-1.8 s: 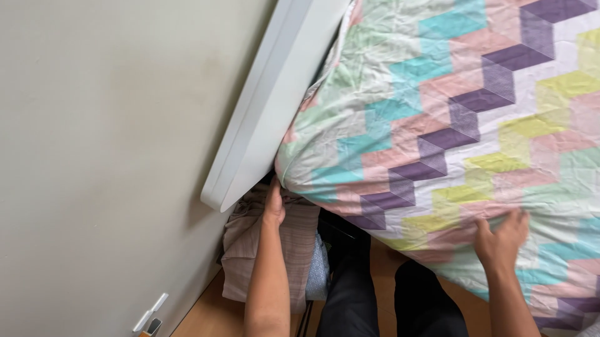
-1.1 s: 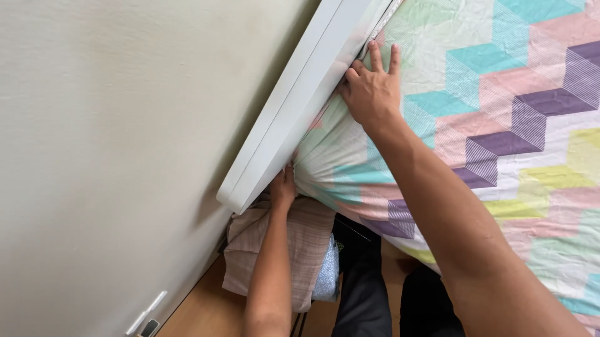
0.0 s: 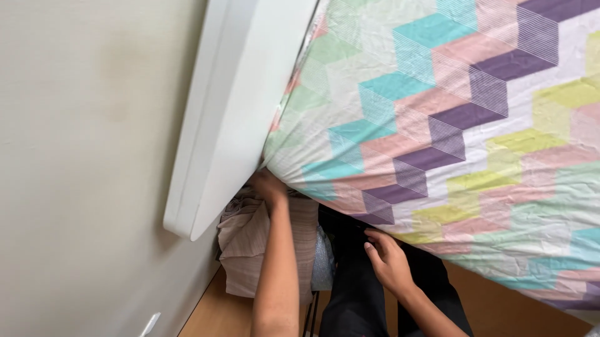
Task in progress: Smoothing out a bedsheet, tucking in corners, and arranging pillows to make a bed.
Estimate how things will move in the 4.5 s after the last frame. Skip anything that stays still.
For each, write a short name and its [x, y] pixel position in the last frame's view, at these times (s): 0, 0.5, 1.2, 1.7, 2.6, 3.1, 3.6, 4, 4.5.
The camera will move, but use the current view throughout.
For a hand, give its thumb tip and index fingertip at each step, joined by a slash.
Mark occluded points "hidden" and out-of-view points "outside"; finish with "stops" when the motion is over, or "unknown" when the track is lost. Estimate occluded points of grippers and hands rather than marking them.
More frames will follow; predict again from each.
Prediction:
pastel zigzag-patterned bedsheet: [450, 131] [450, 145] [460, 142] [545, 112] [545, 112] [545, 112] outside outside outside
left hand: [264, 166]/[253, 162] [269, 153]/[283, 146] [273, 152]/[287, 142] [443, 271]/[434, 255] outside outside outside outside outside
right hand: [366, 246]/[366, 233] [395, 226]/[392, 215] [400, 224]/[396, 219] [467, 315]/[467, 290] outside outside outside outside outside

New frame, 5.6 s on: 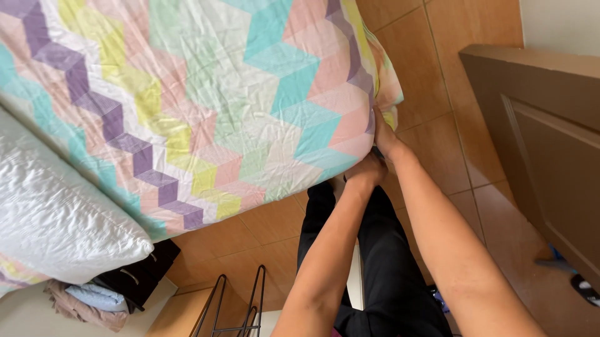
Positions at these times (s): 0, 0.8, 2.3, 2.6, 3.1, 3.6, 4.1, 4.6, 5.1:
pastel zigzag-patterned bedsheet: [206, 103] [210, 110] [205, 109] [207, 105] [217, 107] [215, 110] [208, 112] [237, 155] [255, 155]
left hand: [380, 166]/[364, 144] [391, 167]/[381, 146] [301, 159]/[313, 136] [299, 155]/[312, 136] [303, 158]/[318, 145] [319, 163]/[338, 152] [300, 183]/[313, 167] [267, 194]/[275, 182] [246, 192]/[251, 180]
right hand: [374, 103]/[356, 107] [386, 123]/[385, 108] [372, 104]/[352, 102] [364, 102]/[345, 98] [367, 97]/[348, 94] [378, 99]/[359, 97] [388, 147]/[368, 139] [317, 208]/[319, 192] [299, 207]/[307, 195]

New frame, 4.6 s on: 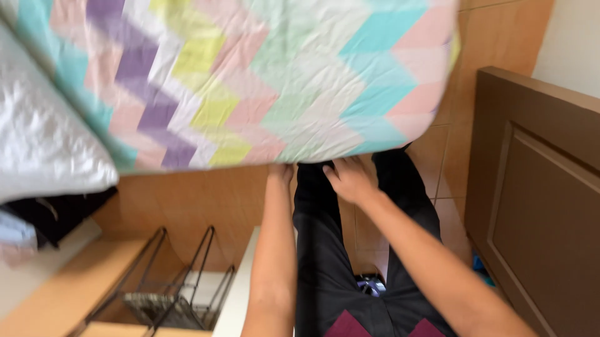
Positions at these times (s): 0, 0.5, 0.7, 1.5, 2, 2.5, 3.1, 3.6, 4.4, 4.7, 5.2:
pastel zigzag-patterned bedsheet: [253, 84] [271, 92] outside outside outside outside outside outside hidden hidden outside
left hand: [270, 140]/[280, 130] [248, 131]/[254, 119] [304, 153]/[309, 148] outside unknown
right hand: [331, 165]/[333, 150] [306, 161]/[314, 152] [329, 184]/[333, 169] outside unknown

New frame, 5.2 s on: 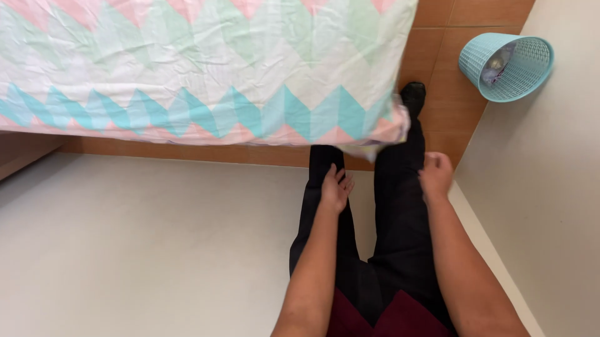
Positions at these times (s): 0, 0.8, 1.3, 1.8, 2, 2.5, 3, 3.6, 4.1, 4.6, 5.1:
pastel zigzag-patterned bedsheet: [211, 70] [225, 61] [314, 60] [327, 24] [333, 34] outside [310, 11] [337, 7] [333, 48] [292, 70] [258, 66]
left hand: [327, 168]/[332, 165] [304, 118]/[326, 95] [322, 126]/[332, 107] [318, 105]/[328, 89] [327, 110]/[338, 96] [329, 103]/[331, 88] [344, 94]/[348, 72] [354, 121]/[358, 102] [346, 112]/[356, 92] [348, 106]/[357, 86] [348, 117]/[361, 99]
right hand: [427, 154]/[423, 155] [385, 56]/[368, 65] [378, 58]/[357, 58] [351, 54]/[335, 59] [354, 70]/[339, 77] [391, 25]/[374, 43] [341, 121]/[336, 134] [391, 86]/[390, 93] [406, 50]/[401, 53] [410, 59]/[400, 59] [388, 82]/[386, 78]

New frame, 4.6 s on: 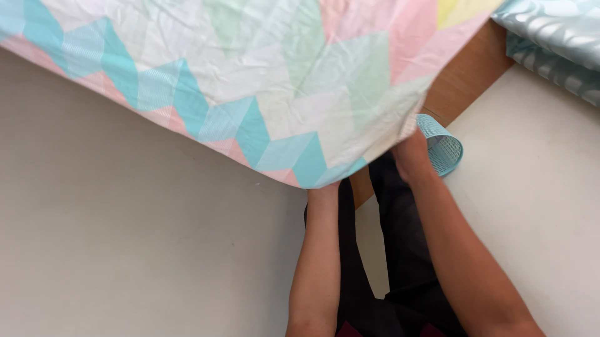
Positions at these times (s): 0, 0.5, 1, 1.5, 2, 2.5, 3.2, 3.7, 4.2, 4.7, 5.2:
pastel zigzag-patterned bedsheet: [267, 70] [246, 44] [237, 14] [233, 4] [261, 21] [265, 18] [250, 55] [214, 63] [193, 42] [137, 23] outside
left hand: [310, 144]/[326, 128] [306, 156]/[326, 145] [383, 167]/[398, 139] [342, 146]/[347, 140] [274, 168]/[283, 147] [255, 152]/[252, 132] [205, 107]/[204, 85] [188, 123]/[192, 109] [179, 107]/[184, 95] [127, 77]/[121, 54] [64, 76]/[60, 56]
right hand: [383, 133]/[374, 124] [357, 144]/[357, 138] [414, 118]/[422, 98] [432, 38]/[415, 34] [416, 71]/[427, 67] [215, 196]/[205, 170] [230, 118]/[230, 97] [202, 142]/[195, 104] [181, 144]/[167, 106] [148, 126]/[142, 85] [90, 95]/[67, 57]

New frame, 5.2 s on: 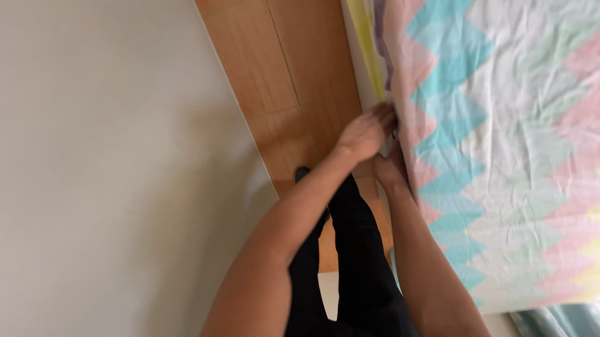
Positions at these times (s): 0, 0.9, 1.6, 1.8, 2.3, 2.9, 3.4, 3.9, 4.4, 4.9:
pastel zigzag-patterned bedsheet: [502, 150] [541, 58] [515, 25] outside outside outside outside outside outside outside
left hand: [380, 130]/[391, 118] [384, 48]/[400, 38] outside outside outside outside outside outside outside outside
right hand: [375, 150]/[394, 122] [364, 88]/[400, 52] [353, 25]/outside outside outside outside outside outside outside outside

